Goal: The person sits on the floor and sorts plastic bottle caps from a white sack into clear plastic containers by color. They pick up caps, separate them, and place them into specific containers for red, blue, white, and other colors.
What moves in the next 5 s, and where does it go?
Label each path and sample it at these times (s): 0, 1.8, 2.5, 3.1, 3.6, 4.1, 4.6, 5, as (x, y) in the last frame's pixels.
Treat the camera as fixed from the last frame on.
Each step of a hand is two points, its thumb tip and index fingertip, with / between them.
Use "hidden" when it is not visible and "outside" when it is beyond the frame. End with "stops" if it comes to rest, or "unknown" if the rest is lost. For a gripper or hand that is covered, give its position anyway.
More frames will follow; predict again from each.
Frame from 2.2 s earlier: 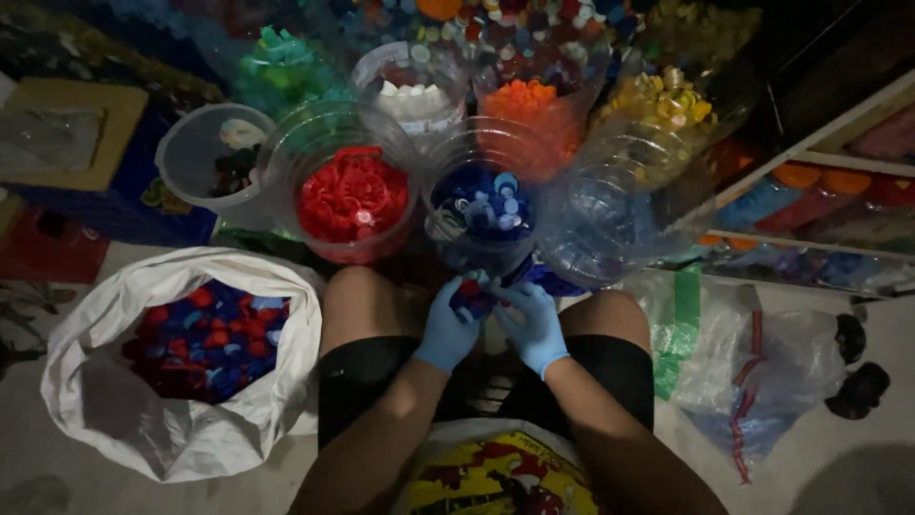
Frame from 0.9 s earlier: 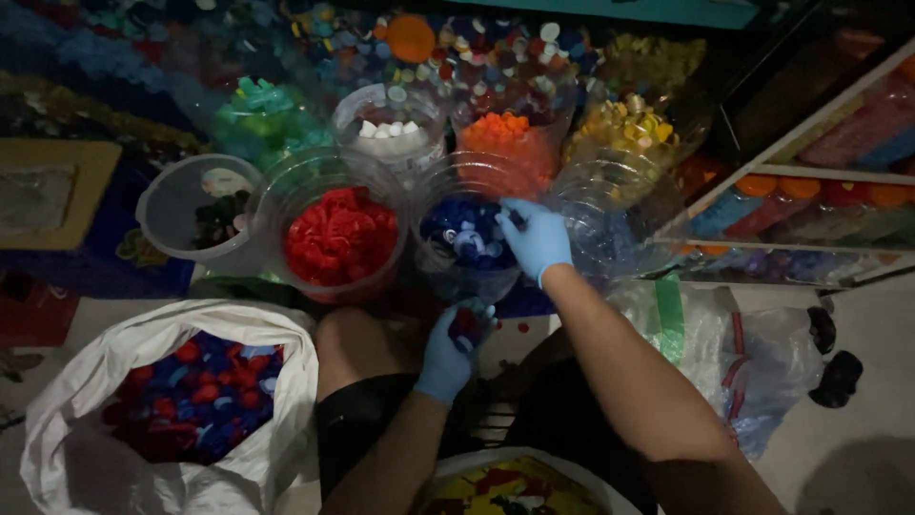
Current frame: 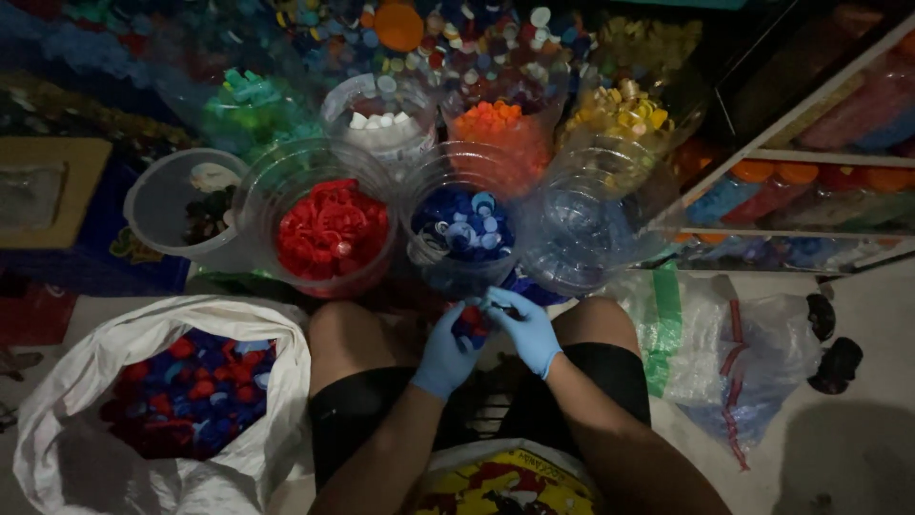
handful of red and blue bottle caps: (470, 323) (478, 332) hidden hidden (486, 338) (456, 329) (457, 320) (461, 321)
dark green bottle cap: (510, 312) (385, 129) hidden hidden hidden hidden hidden hidden
left hand: (465, 300)/(474, 297) (500, 342)/(497, 323) unknown
right hand: (488, 309)/(488, 292) (368, 141)/(367, 113) (228, 48)/(218, 17) (352, 90)/(343, 58) (507, 361)/(510, 331) (466, 360)/(465, 336) (467, 358)/(462, 341) (462, 359)/(460, 349)

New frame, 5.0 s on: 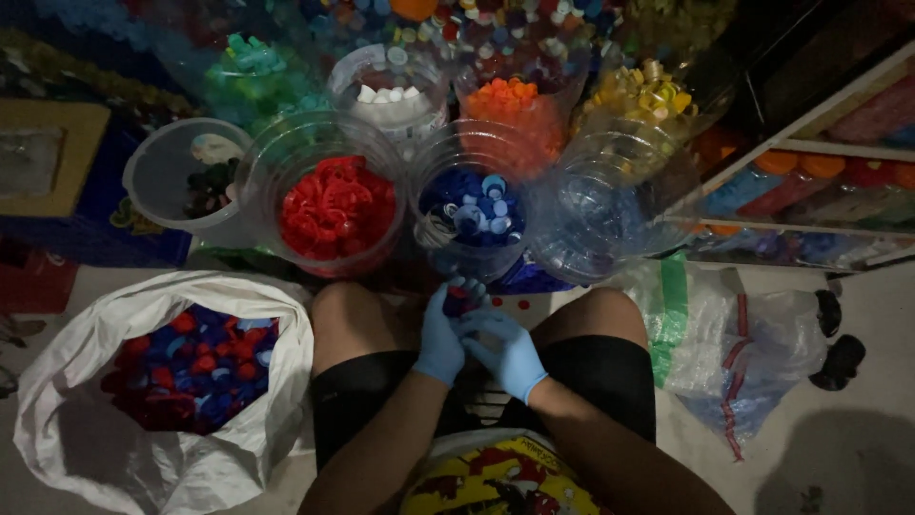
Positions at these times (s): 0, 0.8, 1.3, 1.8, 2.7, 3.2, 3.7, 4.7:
red bottle cap: hidden hidden hidden hidden (481, 313) (429, 274) (327, 189) hidden
left hand: (455, 268)/(470, 285) (448, 279)/(460, 277) (447, 277)/(463, 277) (450, 273)/(466, 269) (455, 279)/(472, 277) (476, 287)/(472, 280) (482, 304)/(465, 280) (464, 274)/(475, 272)
right hand: (458, 338)/(456, 328) (485, 192)/(496, 178) (534, 244)/(533, 233) (470, 323)/(479, 299) (476, 323)/(485, 306) (426, 287)/(434, 258) (319, 201)/(316, 168) (478, 328)/(489, 308)

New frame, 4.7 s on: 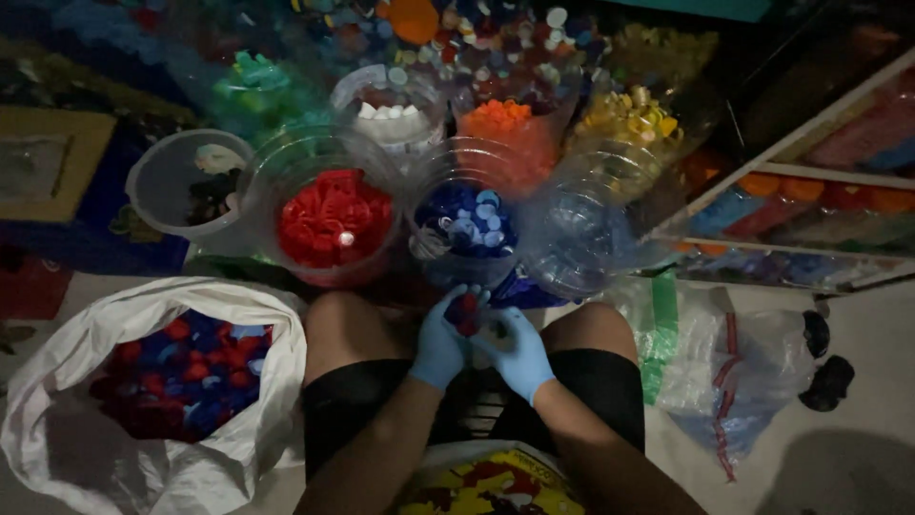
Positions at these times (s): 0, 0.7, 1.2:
right hand: (471, 339)/(482, 320) (460, 340)/(475, 325) (455, 337)/(456, 309)

